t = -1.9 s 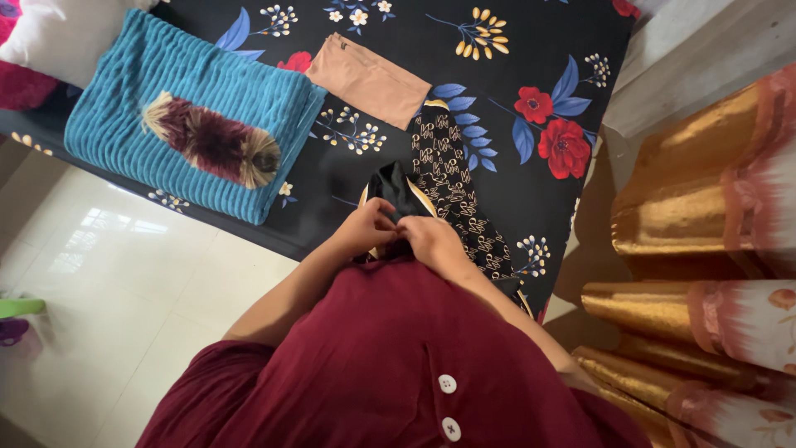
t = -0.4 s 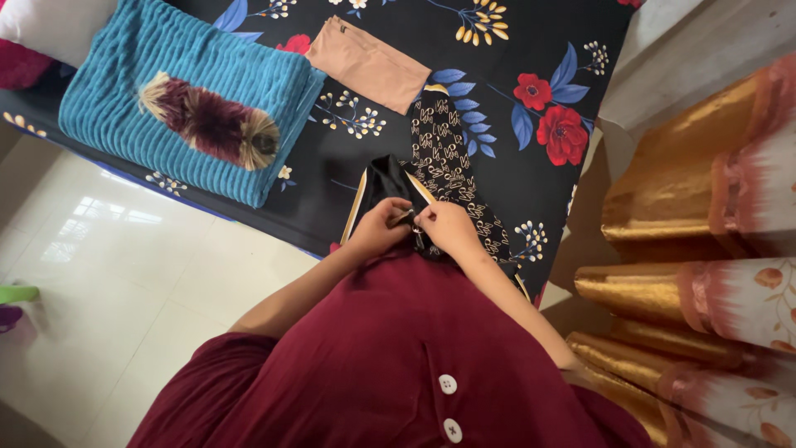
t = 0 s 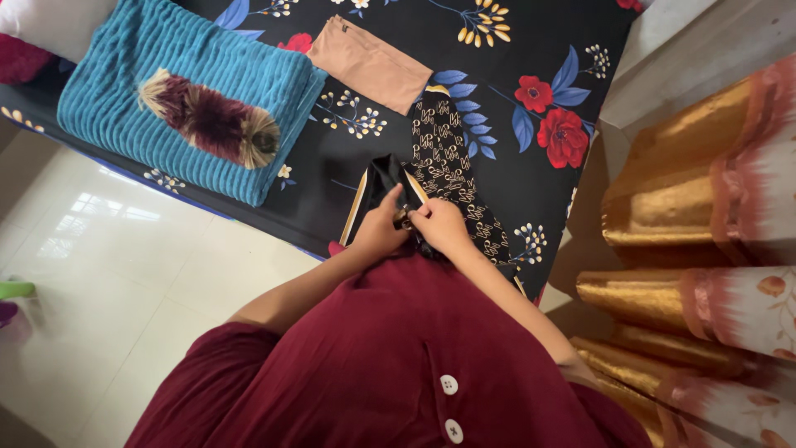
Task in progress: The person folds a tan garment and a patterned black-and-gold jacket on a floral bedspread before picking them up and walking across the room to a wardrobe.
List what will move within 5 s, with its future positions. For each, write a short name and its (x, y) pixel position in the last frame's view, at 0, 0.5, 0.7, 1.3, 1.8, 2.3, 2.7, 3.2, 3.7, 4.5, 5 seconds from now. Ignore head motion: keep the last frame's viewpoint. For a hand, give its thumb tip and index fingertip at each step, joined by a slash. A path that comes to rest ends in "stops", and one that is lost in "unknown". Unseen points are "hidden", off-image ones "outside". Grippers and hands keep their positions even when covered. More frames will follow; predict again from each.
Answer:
black-and-gold patterned jacket: (442, 187) (444, 181) (443, 177) (434, 188) (435, 205) (435, 210) (433, 213) (436, 176) (432, 171) (440, 177) (442, 185)
left hand: (410, 228)/(398, 184) (412, 220)/(400, 198) (412, 211)/(407, 202) (405, 198)/(413, 202) (408, 195)/(412, 190) (407, 196)/(406, 191) (403, 201)/(410, 196) (399, 208)/(412, 204) (410, 231)/(414, 221) (405, 219)/(409, 217) (409, 236)/(412, 221)
right hand: (410, 215)/(421, 221) (410, 196)/(411, 200) (414, 189)/(411, 194) (439, 214)/(433, 193) (435, 185)/(429, 173) (426, 197)/(424, 183) (426, 197)/(425, 188) (425, 207)/(427, 197) (427, 213)/(428, 204) (424, 214)/(421, 206) (424, 218)/(424, 210)

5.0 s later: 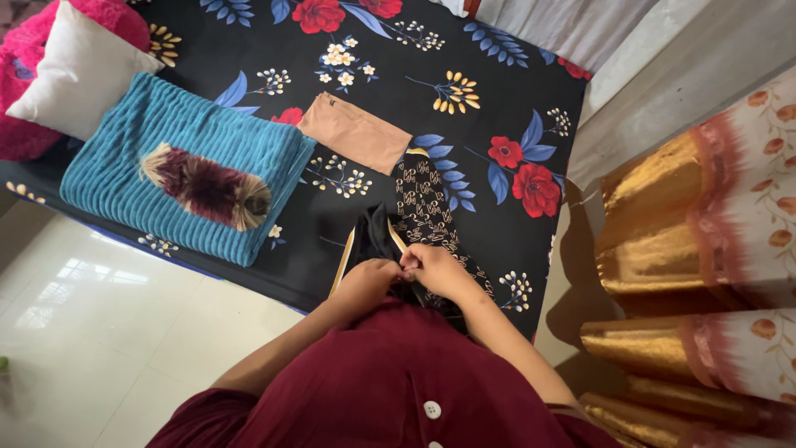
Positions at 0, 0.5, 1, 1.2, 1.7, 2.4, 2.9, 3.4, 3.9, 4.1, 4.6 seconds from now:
black-and-gold patterned jacket: (423, 240) (421, 236) (423, 237) (423, 234) (429, 229) (429, 249) (426, 249) (396, 259) (412, 258) (408, 265) (428, 262)
left hand: (394, 291)/(396, 276) (399, 280)/(393, 261) (393, 278)/(393, 264) (395, 278)/(392, 265) (383, 268)/(386, 275) (380, 263)/(380, 264) (367, 258)/(369, 261) (263, 205)/(270, 203) (268, 168)/(284, 169) (277, 170)/(283, 169) (354, 274)/(341, 259)
right hand: (407, 273)/(407, 265) (403, 264)/(408, 260) (400, 268)/(401, 256) (401, 263)/(407, 255) (391, 263)/(399, 258) (388, 277)/(388, 276) (388, 272)/(390, 275) (473, 297)/(474, 300) (508, 331)/(506, 331) (558, 314)/(556, 318) (463, 334)/(484, 342)

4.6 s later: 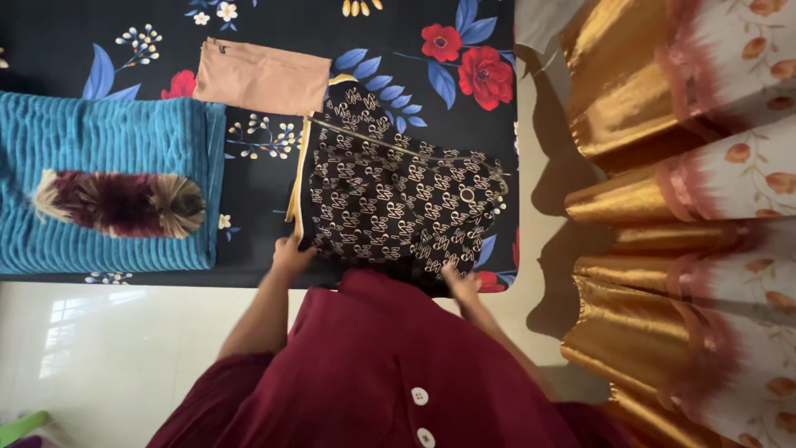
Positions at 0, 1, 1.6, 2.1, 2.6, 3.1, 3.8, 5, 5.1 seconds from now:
black-and-gold patterned jacket: (392, 199) (390, 197) (380, 157) outside (384, 177) (386, 165) (393, 155) (396, 177) (396, 154)
left hand: (320, 238)/(301, 227) (270, 197)/(273, 184) (160, 7)/outside outside (294, 279)/(296, 276) (306, 156)/(302, 143) (332, 109)/(322, 84) (279, 231)/(286, 238) (269, 208)/(280, 217)
right hand: (447, 258)/(471, 256) (537, 233)/(528, 227) (626, 45)/(633, 17) outside (487, 272)/(492, 275) (457, 134)/(472, 124) (450, 98)/(467, 78) (508, 238)/(491, 242) (520, 199)/(502, 203)

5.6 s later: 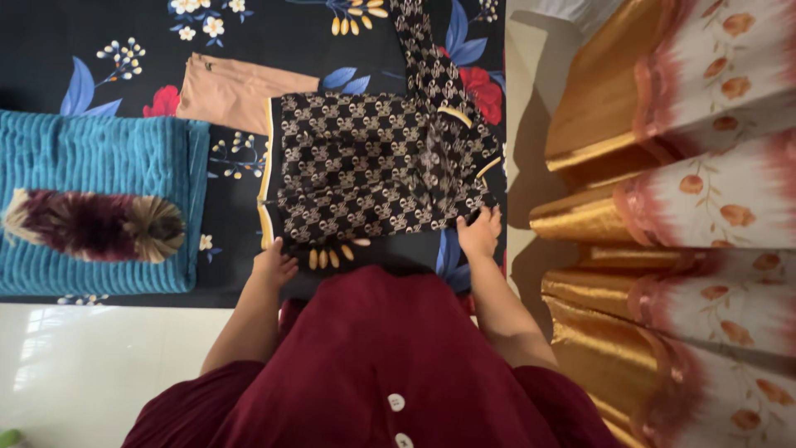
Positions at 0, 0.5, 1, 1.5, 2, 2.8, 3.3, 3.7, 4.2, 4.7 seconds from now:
black-and-gold patterned jacket: (379, 168) (384, 172) (386, 170) (396, 153) (392, 168) (384, 165) (389, 169) (384, 169) (377, 156) (384, 183)
left hand: (279, 232)/(275, 241) (273, 224)/(261, 223) (344, 162)/(329, 138) (389, 74)/(381, 60) (299, 124)/(302, 116) (317, 234)/(312, 211) (366, 177)/(355, 169) (388, 222)/(394, 193) (307, 109)/(311, 85) (296, 181)/(302, 175)
right hand: (458, 217)/(481, 206) (496, 230)/(505, 231) (451, 161)/(463, 163) (448, 188)/(456, 164) (475, 223)/(481, 221) (470, 222)/(476, 215) (469, 220)/(480, 210) (471, 216)/(476, 211) (405, 78)/(391, 65) (439, 188)/(458, 172)

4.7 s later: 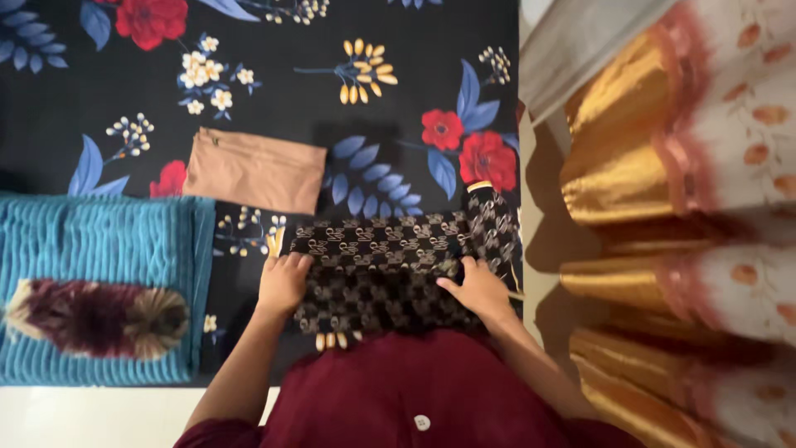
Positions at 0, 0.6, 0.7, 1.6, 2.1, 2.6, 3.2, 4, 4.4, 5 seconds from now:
black-and-gold patterned jacket: (392, 271) (396, 281) (399, 281) (393, 281) (391, 280) (391, 254) (392, 257) (392, 248) (388, 248) (385, 246)
left hand: (300, 270)/(307, 262) (307, 300)/(308, 294) (306, 299)/(308, 292) (307, 310)/(303, 295) (278, 247)/(285, 246) (315, 300)/(312, 260) (310, 301)/(306, 287) (329, 304)/(318, 276) (304, 205)/(279, 180) (292, 202)/(292, 189)
right hand: (450, 278)/(469, 258) (455, 355)/(453, 351) (455, 362)/(450, 359) (472, 302)/(483, 300) (487, 262)/(477, 264) (446, 310)/(458, 290) (447, 306)/(449, 294) (467, 290)/(494, 274) (459, 196)/(484, 179) (477, 198)/(482, 185)

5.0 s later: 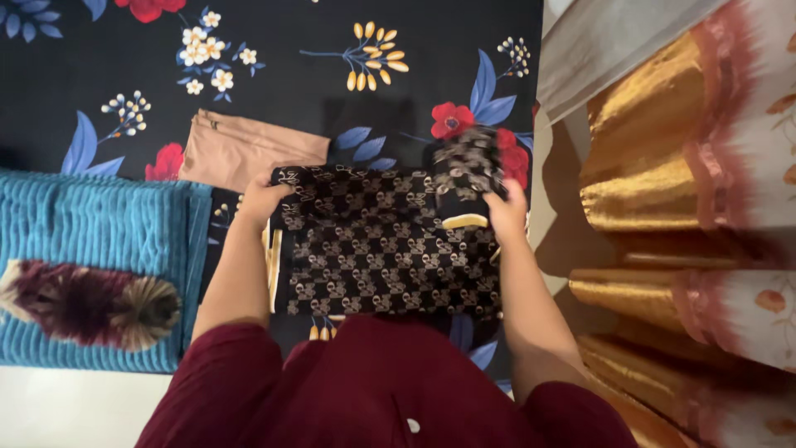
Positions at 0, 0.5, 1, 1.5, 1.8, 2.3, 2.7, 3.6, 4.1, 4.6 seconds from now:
black-and-gold patterned jacket: (386, 243) (395, 269) (397, 275) (394, 271) (400, 267) (397, 270) (400, 275) (400, 330) (393, 401) (391, 312)
left hand: (291, 192)/(292, 178) (291, 264)/(275, 263) (288, 272)/(271, 266) (276, 264)/(264, 259) (268, 261)/(257, 252) (324, 255)/(301, 225) (331, 319)/(312, 286) (428, 430)/(416, 377) outside outside
right hand: (486, 198)/(492, 184) (463, 290)/(490, 285) (491, 369)/(492, 355) (484, 275)/(501, 280) (500, 278)/(521, 273) (483, 277)/(508, 261) (477, 382)/(515, 369) (461, 424)/(475, 386) (468, 392)/(470, 375) (489, 311)/(479, 288)

